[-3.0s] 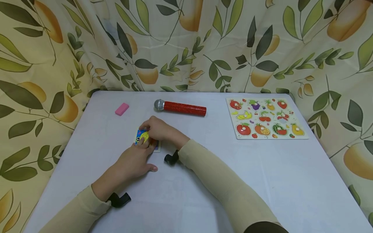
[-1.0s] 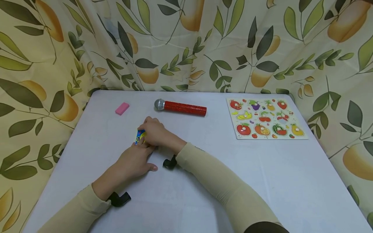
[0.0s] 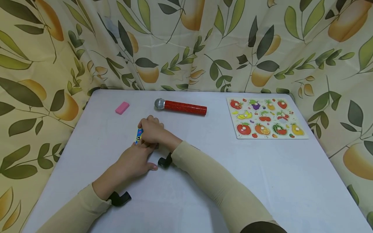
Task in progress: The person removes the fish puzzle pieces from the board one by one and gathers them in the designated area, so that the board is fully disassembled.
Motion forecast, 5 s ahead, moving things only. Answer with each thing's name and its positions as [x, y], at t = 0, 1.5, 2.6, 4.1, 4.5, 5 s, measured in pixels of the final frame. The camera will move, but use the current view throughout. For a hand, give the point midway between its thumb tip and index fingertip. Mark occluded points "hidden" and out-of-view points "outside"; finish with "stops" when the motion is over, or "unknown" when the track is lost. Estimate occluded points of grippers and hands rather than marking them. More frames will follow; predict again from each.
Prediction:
blue corner puzzle piece with yellow patch: [140, 131] [141, 131] [144, 129] [172, 127] stops
right hand: [147, 134] [150, 131] [152, 127] [178, 124] stops

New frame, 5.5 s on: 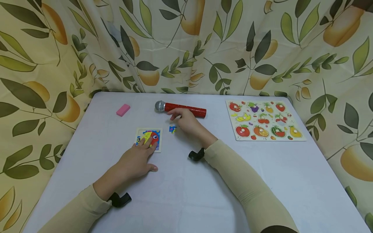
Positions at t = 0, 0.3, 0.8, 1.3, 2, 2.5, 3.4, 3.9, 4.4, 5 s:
yellow, blue and red edge puzzle piece: [148, 133] [148, 133] [148, 133] [148, 133] [148, 133] [147, 133] [172, 125] [187, 130] [190, 130] [192, 130]
right hand: [180, 118] [168, 124] [156, 132] [155, 134] [155, 131] [153, 130] [180, 124] [195, 127] [197, 127] [198, 126]

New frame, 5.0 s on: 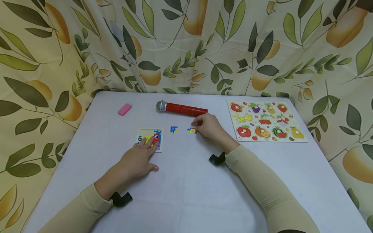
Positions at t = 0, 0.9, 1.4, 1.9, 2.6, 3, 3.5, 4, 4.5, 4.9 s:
blue and red corner puzzle piece: [157, 133] [157, 133] [158, 133] [158, 134] [157, 131] [156, 134] [165, 129] [188, 127] [205, 130] [212, 132]
right hand: [200, 127] [169, 132] [163, 137] [163, 136] [162, 132] [162, 131] [171, 126] [193, 125] [211, 128] [218, 130]

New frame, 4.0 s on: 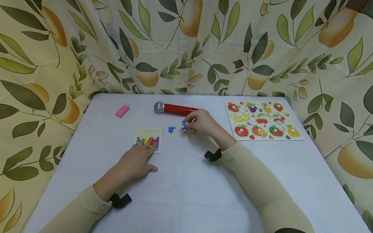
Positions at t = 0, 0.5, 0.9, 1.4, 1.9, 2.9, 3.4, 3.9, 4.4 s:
blue and red corner puzzle piece: [185, 127] [202, 130] [210, 132] stops
right hand: [191, 125] [209, 128] [216, 130] [217, 130] [217, 129] [193, 126] [159, 133] [148, 134] [148, 137]

